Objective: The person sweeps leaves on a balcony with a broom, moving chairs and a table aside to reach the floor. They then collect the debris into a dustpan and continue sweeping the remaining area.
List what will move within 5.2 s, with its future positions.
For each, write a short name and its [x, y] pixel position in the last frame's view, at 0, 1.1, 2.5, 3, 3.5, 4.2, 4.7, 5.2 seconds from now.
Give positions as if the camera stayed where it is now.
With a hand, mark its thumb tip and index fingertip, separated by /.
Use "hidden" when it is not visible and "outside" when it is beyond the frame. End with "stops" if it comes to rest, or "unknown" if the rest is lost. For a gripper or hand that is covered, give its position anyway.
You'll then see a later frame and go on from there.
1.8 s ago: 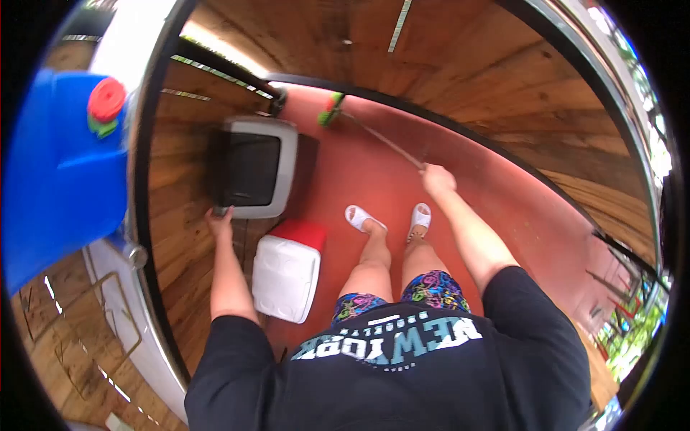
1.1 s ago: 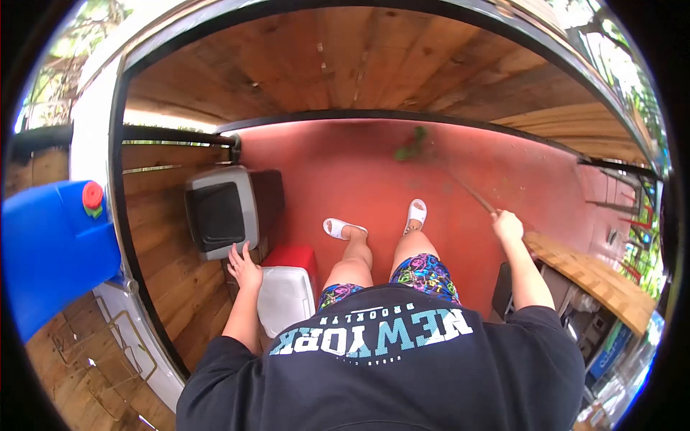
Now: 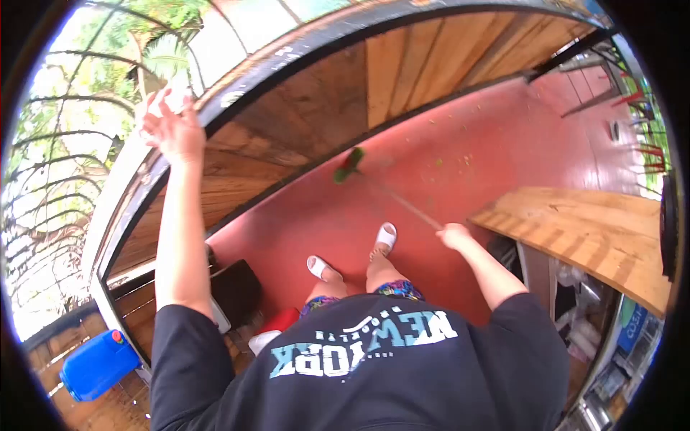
broom with green bristles: [394, 196] [412, 209] [426, 157] [506, 152] [424, 168] [477, 180] [499, 173] [474, 187]
left hand: [191, 96]/[170, 88] [188, 96]/[174, 89] outside outside outside outside outside outside
right hand: [438, 234]/[445, 237] [433, 242]/[430, 237] [439, 177]/[443, 179] [511, 181]/[511, 182] [437, 183]/[439, 184] [493, 199]/[486, 194] [513, 191]/[516, 192] [494, 218]/[489, 216]

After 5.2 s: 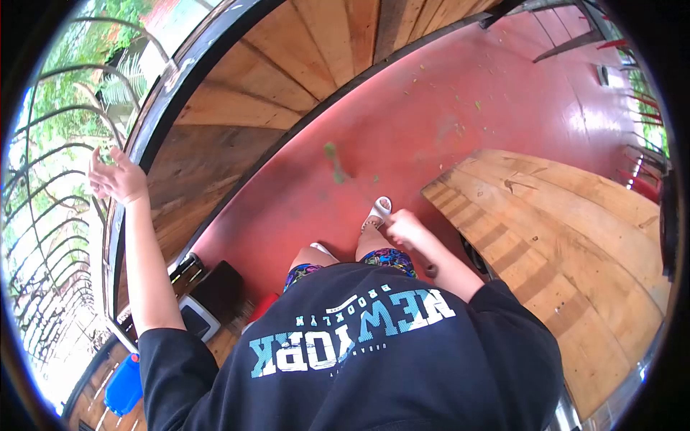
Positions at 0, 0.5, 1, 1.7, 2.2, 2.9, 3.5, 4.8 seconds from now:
broom with green bristles: [367, 199] [448, 179] [397, 263] [397, 254] [439, 185] [546, 132] [434, 149] [425, 106]
left hand: [116, 146]/[99, 148] [114, 143]/[101, 139] outside outside outside outside outside outside
right hand: [392, 232]/[389, 227] [452, 209]/[450, 212] [366, 314]/[376, 307] [378, 274]/[376, 276] [455, 183]/[457, 186] [542, 143]/[543, 143] [452, 176]/[450, 175] [437, 123]/[441, 126]

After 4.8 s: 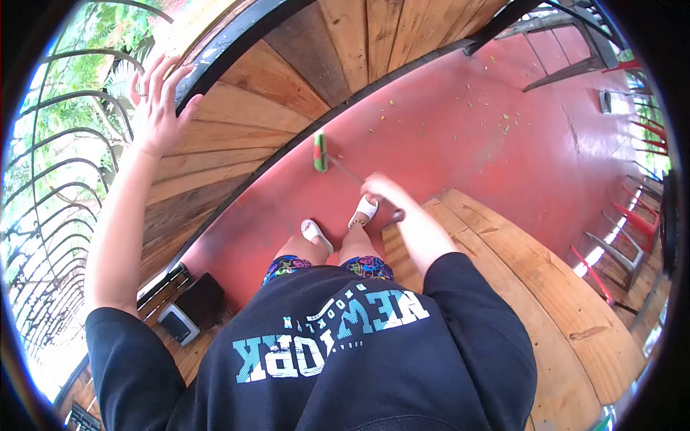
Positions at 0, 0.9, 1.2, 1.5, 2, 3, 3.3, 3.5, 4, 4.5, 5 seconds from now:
broom with green bristles: [349, 175] [353, 158] [398, 122] [503, 126] [517, 131] [526, 127] [522, 124] [516, 121] [501, 114] [483, 106] [492, 138]
left hand: [193, 92]/[189, 63] [199, 92]/[191, 60] [200, 87]/[191, 60] outside outside outside outside outside outside outside outside
right hand: [360, 192]/[364, 194] [370, 184]/[371, 185] [416, 145]/[421, 148] [510, 146]/[512, 151] [531, 164]/[528, 162] [518, 155]/[515, 150] [511, 143]/[508, 140] [506, 138]/[503, 136] [492, 126]/[491, 126] [476, 132]/[478, 132] [512, 179]/[513, 181]

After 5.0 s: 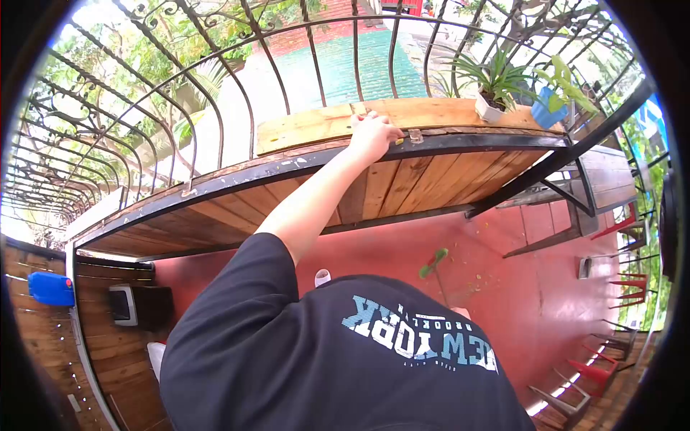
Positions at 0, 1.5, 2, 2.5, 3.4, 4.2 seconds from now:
broom with green bristles: [441, 284] hidden [360, 254] [345, 252] [393, 273] [426, 269]
left hand: [393, 137]/[398, 138] [475, 280]/[476, 274] [130, 228]/[131, 229] [124, 219]/[119, 221] [268, 270]/[270, 271] [527, 167]/[539, 158]
right hand: [446, 315]/[446, 317] [440, 309]/[441, 310] [378, 274]/[378, 275] [381, 280]/[382, 282] [392, 302]/[393, 305] [425, 287]/[425, 290]

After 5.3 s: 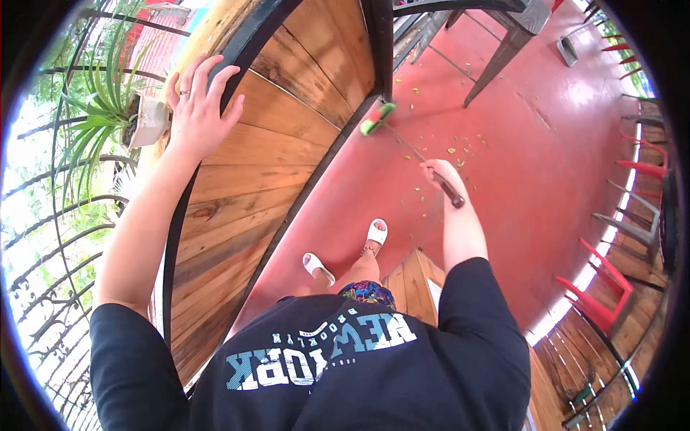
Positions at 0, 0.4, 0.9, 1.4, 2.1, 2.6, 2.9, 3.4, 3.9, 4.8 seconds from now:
broom with green bristles: [410, 149] [427, 172] [465, 188] [387, 219] [507, 214] [434, 262] [382, 287] [425, 254] [419, 264] [429, 248]
left hand: [238, 95]/[237, 68] [237, 95]/[236, 64] [235, 92]/[231, 63] [236, 91]/[232, 63] [318, 64]/[319, 45] outside unknown
right hand: [425, 167]/[429, 169] [438, 201]/[443, 205] [476, 208]/[478, 210] [407, 248]/[406, 245] [492, 246]/[491, 249] [385, 329]/[382, 333] [345, 319]/[339, 325] [405, 275]/[404, 278] [406, 272]/[400, 278] [401, 285]/[401, 285]

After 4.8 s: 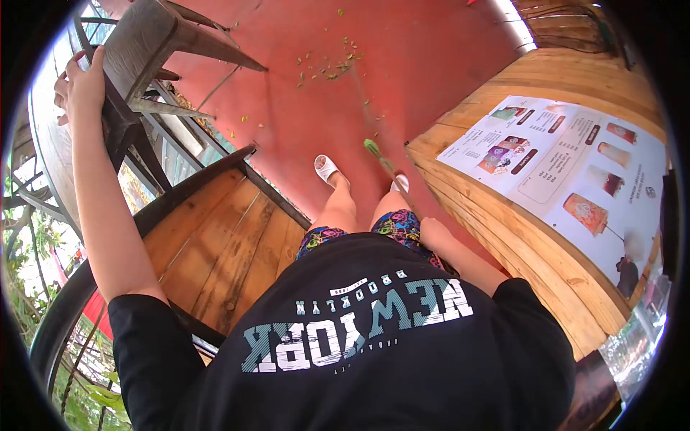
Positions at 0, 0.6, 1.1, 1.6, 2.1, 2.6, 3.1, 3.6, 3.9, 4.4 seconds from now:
broom with green bristles: [401, 190] [382, 188] [409, 193] [408, 171] [400, 162] [414, 121] [400, 105] [427, 127] [399, 43] [380, 32]
right hand: [425, 232]/[425, 229] [410, 232]/[411, 226] [431, 232]/[432, 230] [412, 191]/[413, 192] [412, 156]/[411, 161] [431, 149]/[433, 154] [412, 114]/[413, 115] [437, 121]/[437, 123] [408, 43]/[409, 43] [425, 49]/[420, 51]

